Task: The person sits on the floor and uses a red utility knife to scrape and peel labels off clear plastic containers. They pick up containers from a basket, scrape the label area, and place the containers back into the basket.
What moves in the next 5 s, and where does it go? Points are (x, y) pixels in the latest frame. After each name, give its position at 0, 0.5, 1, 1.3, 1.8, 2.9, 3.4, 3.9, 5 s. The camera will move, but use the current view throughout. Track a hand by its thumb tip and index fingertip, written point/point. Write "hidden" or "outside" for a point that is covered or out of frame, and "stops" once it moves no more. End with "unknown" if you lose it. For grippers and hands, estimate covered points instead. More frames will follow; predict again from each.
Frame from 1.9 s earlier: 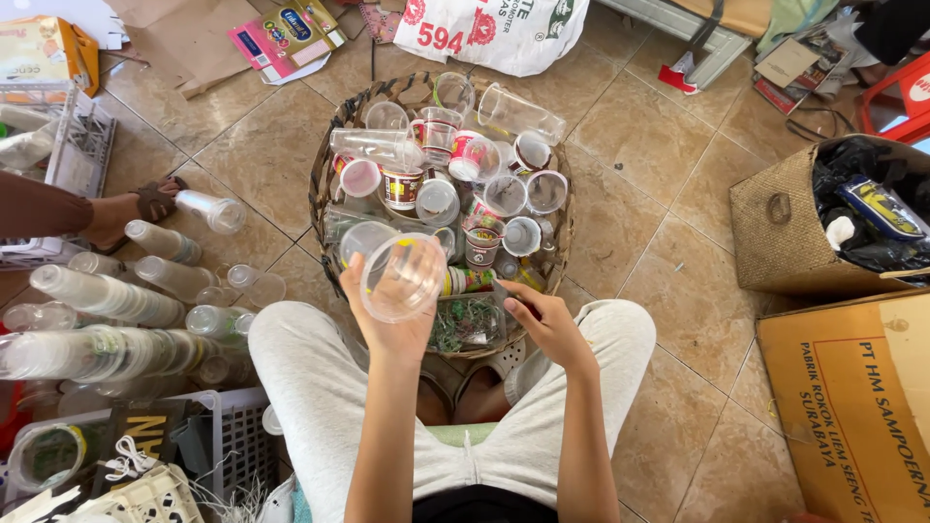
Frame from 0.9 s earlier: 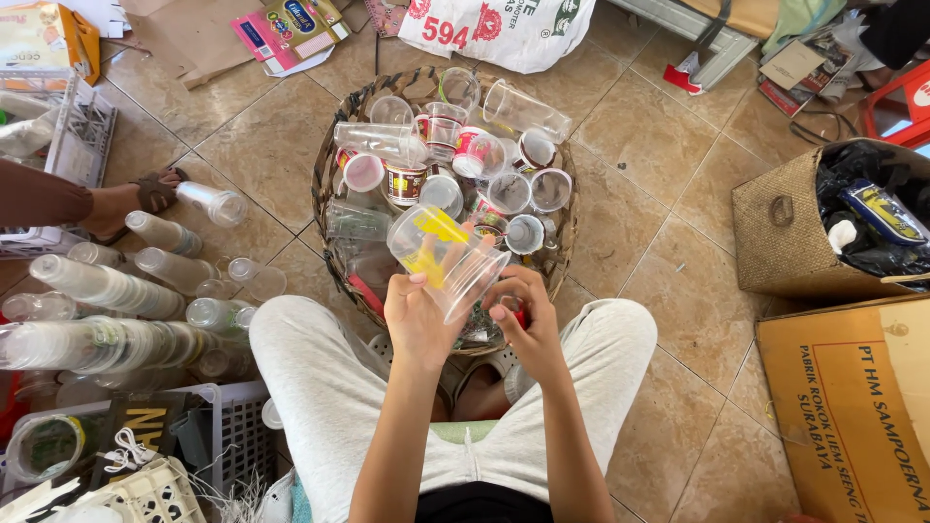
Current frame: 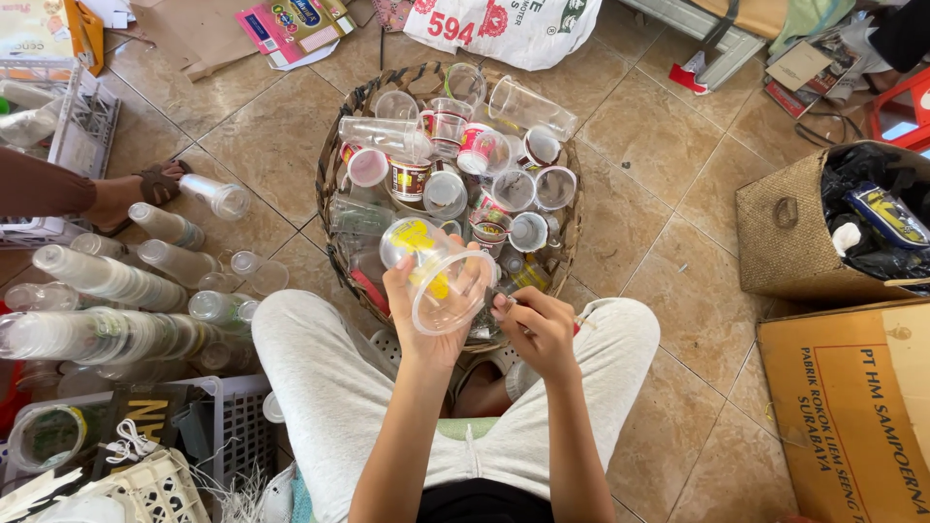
clear plastic cup with yellow label: (439, 275) (443, 278) (440, 275) (449, 279) (466, 286) (456, 275) (478, 278) (441, 284) (474, 295)
red utility knife: (535, 315) (535, 318) (534, 317) (534, 324) (548, 316) (531, 327) (546, 327) (524, 336) (527, 357)
left hand: (392, 254)/(439, 234) (400, 253)/(443, 238) (400, 248)/(443, 232) (414, 252)/(463, 241) (430, 247)/(472, 250) (408, 270)/(462, 244) (516, 327)/(441, 225) (481, 308)/(411, 262) (511, 302)/(447, 264)
right hand: (497, 306)/(493, 310) (498, 320)/(494, 328) (494, 317)/(487, 318) (508, 311)/(508, 315) (522, 304)/(519, 300) (517, 307)/(540, 289) (516, 315)/(532, 325) (495, 344)/(495, 336) (511, 359)/(517, 354)

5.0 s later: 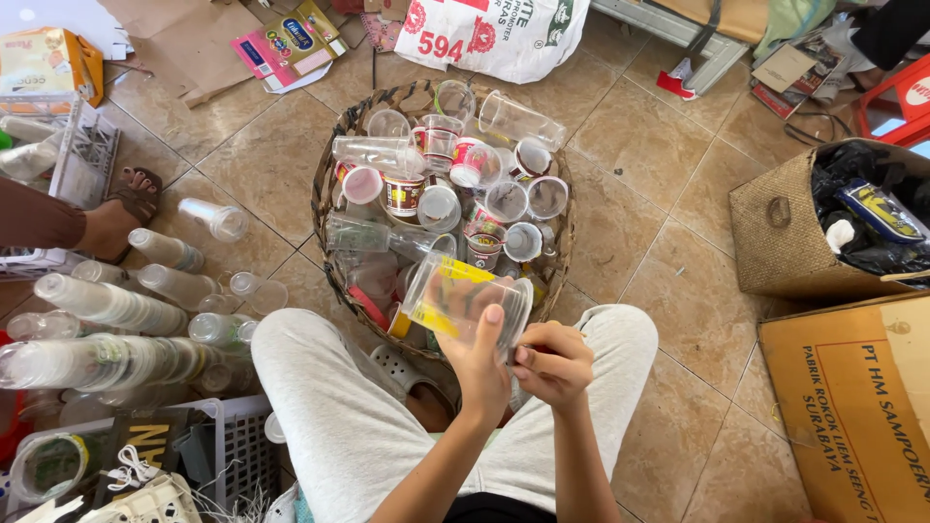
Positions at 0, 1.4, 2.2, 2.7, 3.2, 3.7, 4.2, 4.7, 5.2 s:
clear plastic cup with yellow label: (468, 302) (445, 300) (451, 305) (449, 302) (446, 300) (451, 300) (465, 305) (446, 292) (462, 284)
red utility knife: (523, 363) (532, 340) (526, 342) (524, 334) (522, 347) (519, 341) (538, 325) (529, 326) (520, 334)
left hand: (504, 308)/(441, 273) (496, 310)/(415, 270) (517, 320)/(443, 268) (516, 317)/(433, 268) (512, 320)/(443, 254) (504, 326)/(438, 252) (516, 339)/(481, 272) (490, 327)/(429, 242) (488, 326)/(454, 240)
right hand: (508, 365)/(513, 361) (514, 335)/(518, 338) (529, 340)/(525, 341) (537, 305)/(530, 316) (530, 323)/(523, 331) (533, 313)/(525, 324) (558, 296)/(551, 308) (518, 313)/(522, 272) (497, 310)/(503, 273)

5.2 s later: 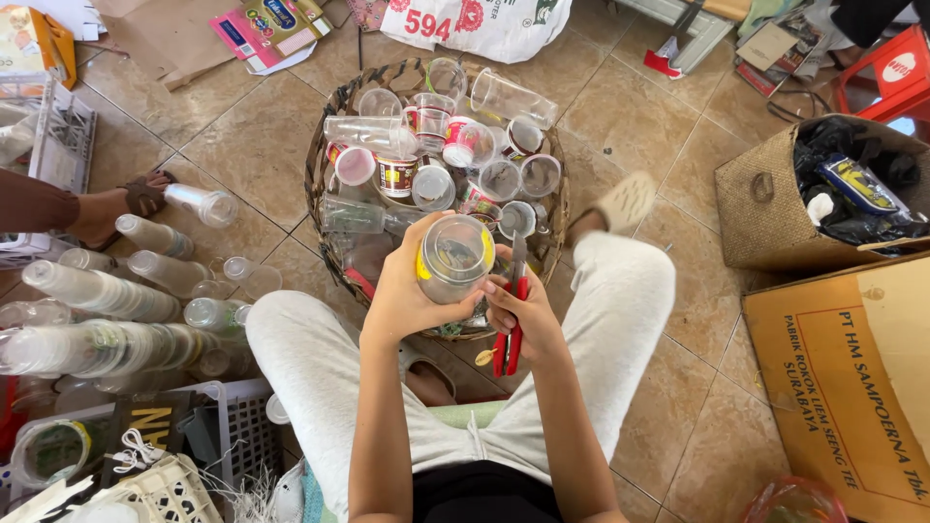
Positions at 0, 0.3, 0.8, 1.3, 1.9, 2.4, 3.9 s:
clear plastic cup with yellow label: (456, 259) (442, 256) (445, 249) (439, 263) (415, 229) (413, 211) (433, 225)
red utility knife: (513, 311) (504, 305) (508, 296) (512, 313) (519, 319) (500, 294) (500, 285)
left hand: (483, 300)/(447, 214) (471, 291)/(429, 213) (483, 292)/(436, 217) (473, 309)/(444, 242) (417, 246)/(387, 200) (448, 239)/(378, 187) (469, 242)/(392, 203)
right hand: (490, 287)/(496, 251) (474, 288)/(478, 247) (488, 281)/(490, 228) (489, 300)/(497, 237) (529, 280)/(525, 248) (503, 291)/(500, 267) (481, 280)/(477, 248)

